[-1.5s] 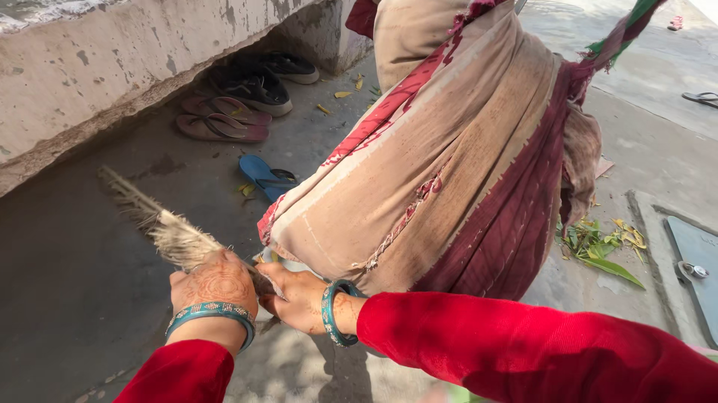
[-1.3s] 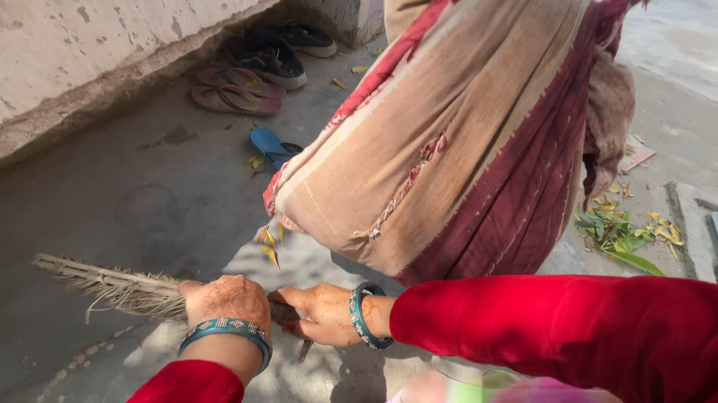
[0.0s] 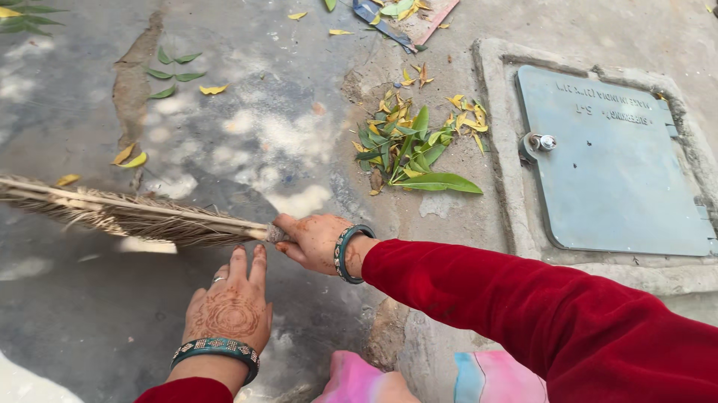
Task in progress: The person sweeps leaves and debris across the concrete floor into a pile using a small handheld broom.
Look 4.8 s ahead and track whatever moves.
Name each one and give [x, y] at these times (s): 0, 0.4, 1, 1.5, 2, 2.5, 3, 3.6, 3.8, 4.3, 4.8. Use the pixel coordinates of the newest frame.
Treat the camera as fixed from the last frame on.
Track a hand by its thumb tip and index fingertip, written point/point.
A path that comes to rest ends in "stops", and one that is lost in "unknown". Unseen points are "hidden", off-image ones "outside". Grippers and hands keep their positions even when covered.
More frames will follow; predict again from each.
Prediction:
small straw hand broom: [151, 218] [179, 182] [227, 153] [188, 111] [99, 98] [6, 177] [19, 216] stops
left hand: [270, 308]/[258, 251] [278, 284]/[269, 227] [296, 210]/[295, 173] [249, 160]/[240, 146] [142, 138]/[131, 141] outside outside outside outside outside outside
right hand: [282, 247]/[285, 228] [300, 219]/[308, 208] [323, 177]/[332, 172] [275, 137]/[287, 129] [168, 140]/[186, 123] [85, 202]/[98, 188] outside outside outside outside outside

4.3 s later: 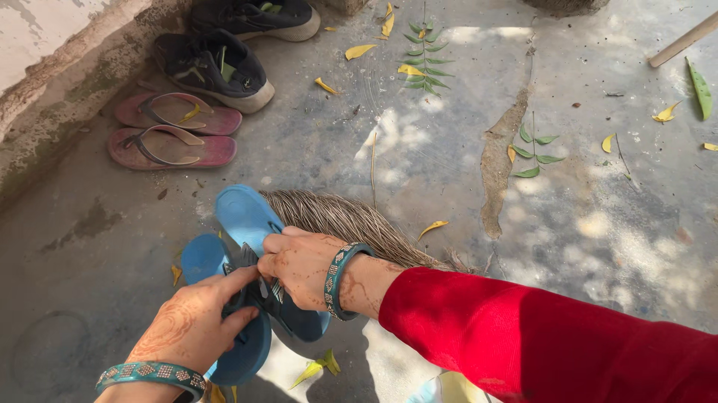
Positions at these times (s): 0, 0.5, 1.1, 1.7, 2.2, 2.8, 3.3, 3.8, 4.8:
small straw hand broom: [342, 222] [342, 222] [362, 253] [239, 224] [140, 280] [219, 271] [224, 236] [210, 229] [204, 256]
blue flip-flop: [224, 302] [222, 266] [231, 262] [219, 241] [115, 288] [106, 302] [63, 283] [49, 296] [49, 296]
blue flip-flop: [267, 260] [303, 247] [312, 240] [292, 212] [185, 243] [147, 260] [113, 246] [69, 234] [69, 234]
left hand: [257, 312]/[261, 264] [270, 275]/[263, 267] [274, 265]/[264, 258] [267, 249]/[259, 239] [178, 296]/[158, 289] [152, 298]/[119, 298] [140, 272]/[113, 271] [185, 268]/[151, 239] [230, 300]/[212, 271]
right hand: [285, 286]/[275, 281] [351, 275]/[345, 247] [405, 283]/[403, 261] [344, 270]/[346, 253] [261, 305]/[271, 296] [282, 296]/[293, 287] [281, 279]/[295, 270] [277, 299]/[283, 281] [288, 293]/[292, 281]

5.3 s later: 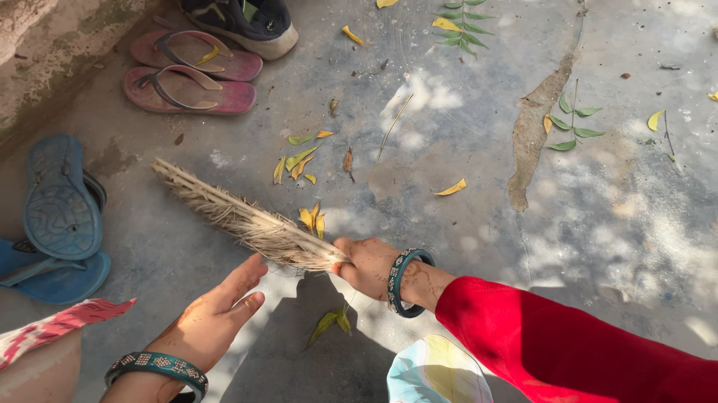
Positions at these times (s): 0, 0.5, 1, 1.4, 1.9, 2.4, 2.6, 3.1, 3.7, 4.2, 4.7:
small straw hand broom: [256, 224] [240, 261] [284, 361] [246, 268] [355, 171] [410, 155] [432, 143] [494, 182] [559, 169] [552, 152] [482, 118]
left hand: [264, 288]/[254, 260] [284, 301]/[292, 289] [290, 337]/[305, 330] [291, 327]/[308, 289] [299, 299]/[308, 270] [398, 246]/[386, 227] [404, 250]/[395, 206] [485, 284]/[472, 243] [486, 257]/[480, 216] [494, 224]/[493, 186] [427, 193]/[414, 163]
right hand: [336, 259]/[344, 255] [341, 300]/[339, 284] [357, 344]/[352, 329] [367, 305]/[367, 284] [405, 255]/[413, 238] [432, 232]/[443, 232] [469, 225]/[481, 221] [536, 251]/[533, 243] [600, 248]/[599, 241] [600, 223]/[603, 216] [552, 184]/[552, 181]

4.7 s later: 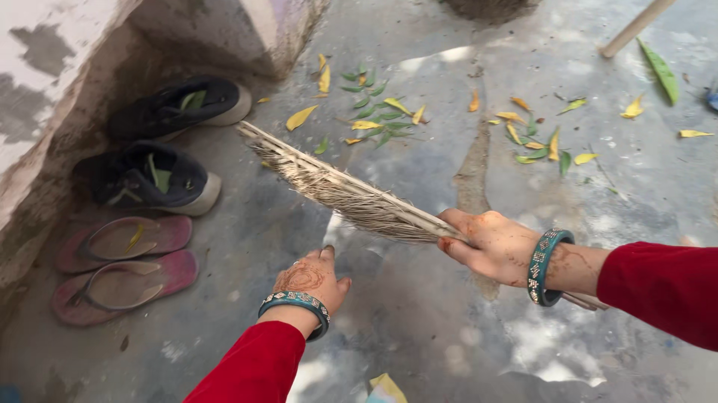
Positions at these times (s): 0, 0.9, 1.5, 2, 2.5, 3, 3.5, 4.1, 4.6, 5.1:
small straw hand broom: [359, 201] [193, 254] [151, 271] [54, 308] [45, 313] [31, 332] [83, 289] [74, 303] [31, 329] [76, 320]
pair of pink flip-flops: [126, 266] [101, 270] [62, 333] outside outside stops
left hand: [347, 279]/[328, 251] [108, 295]/[99, 275] [53, 345]/[51, 328] outside [119, 344]/[163, 349] outside [105, 368]/[67, 358] outside/[68, 396] outside outside/[61, 396]
right hand: [440, 242]/[444, 233] [299, 283]/[306, 270] [249, 322]/[257, 300] [147, 339]/[161, 322] [149, 372]/[143, 331] [139, 371]/[154, 343] [185, 326]/[200, 304] [180, 328]/[192, 305] [173, 334]/[181, 311] [158, 361]/[170, 336]

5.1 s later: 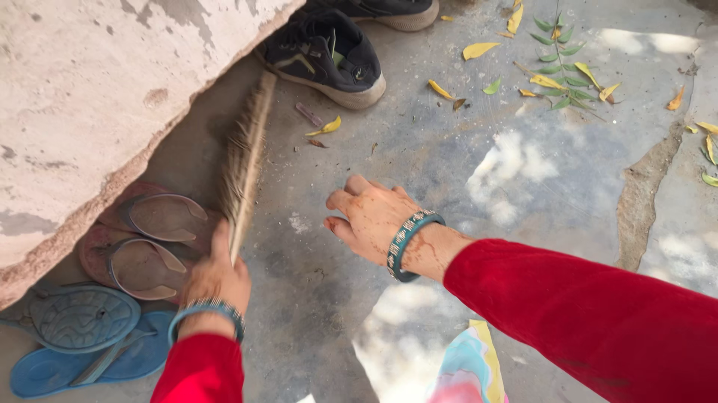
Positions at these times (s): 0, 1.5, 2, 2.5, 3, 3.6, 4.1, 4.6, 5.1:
small straw hand broom: [245, 162] [313, 216] [420, 188] [459, 97] [448, 62] [511, 35] outside [603, 47] [619, 59]
loose yellow and green leaves: [561, 76] [561, 76] [561, 76] [561, 76] [561, 76] [561, 76] [561, 76] [584, 93] [650, 160]
left hand: [238, 258]/[219, 217] [294, 322]/[277, 278] [356, 257]/[357, 219] [399, 159]/[407, 129] [397, 115]/[408, 83] [457, 89]/[463, 67] [495, 66]/[496, 24] [531, 90]/[544, 65] [570, 98]/[564, 110]
right hand: [330, 225]/[334, 209] [347, 269]/[351, 250] [387, 262]/[391, 253] [440, 185]/[439, 188] [460, 169]/[455, 173] [480, 167]/[473, 171] [495, 186]/[488, 187] [509, 181]/[497, 179] [573, 133]/[550, 147]

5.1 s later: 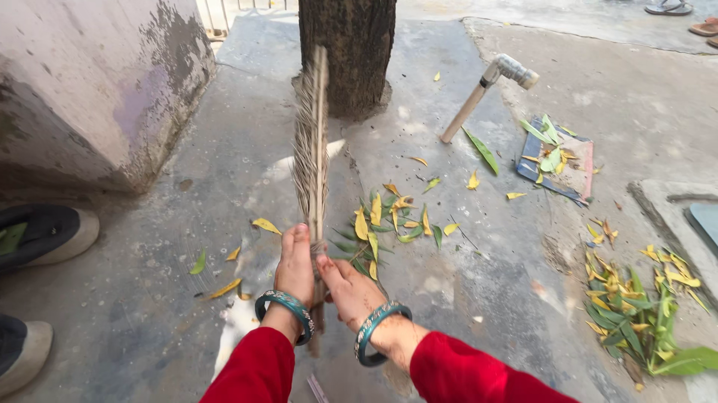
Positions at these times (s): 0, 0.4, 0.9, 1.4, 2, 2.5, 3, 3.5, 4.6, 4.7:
small straw hand broom: [313, 168] [241, 268] [314, 256] [244, 331] [216, 375] [278, 313] [257, 346] [298, 246] [398, 248] [378, 267]
left hand: [299, 222]/[307, 224] [263, 302]/[278, 309] [257, 390]/[252, 381] outside outside [289, 381]/[280, 376] [301, 356]/[298, 364] [321, 331]/[327, 349] [372, 310]/[362, 328] [380, 297]/[371, 313]
right hand: [322, 257]/[319, 270] [306, 338]/[309, 340] [368, 336]/[381, 325] [333, 399]/[345, 390] outside [360, 377]/[368, 367] [362, 373]/[369, 368] [393, 286]/[394, 279] [470, 327]/[462, 303] [465, 337]/[451, 318]

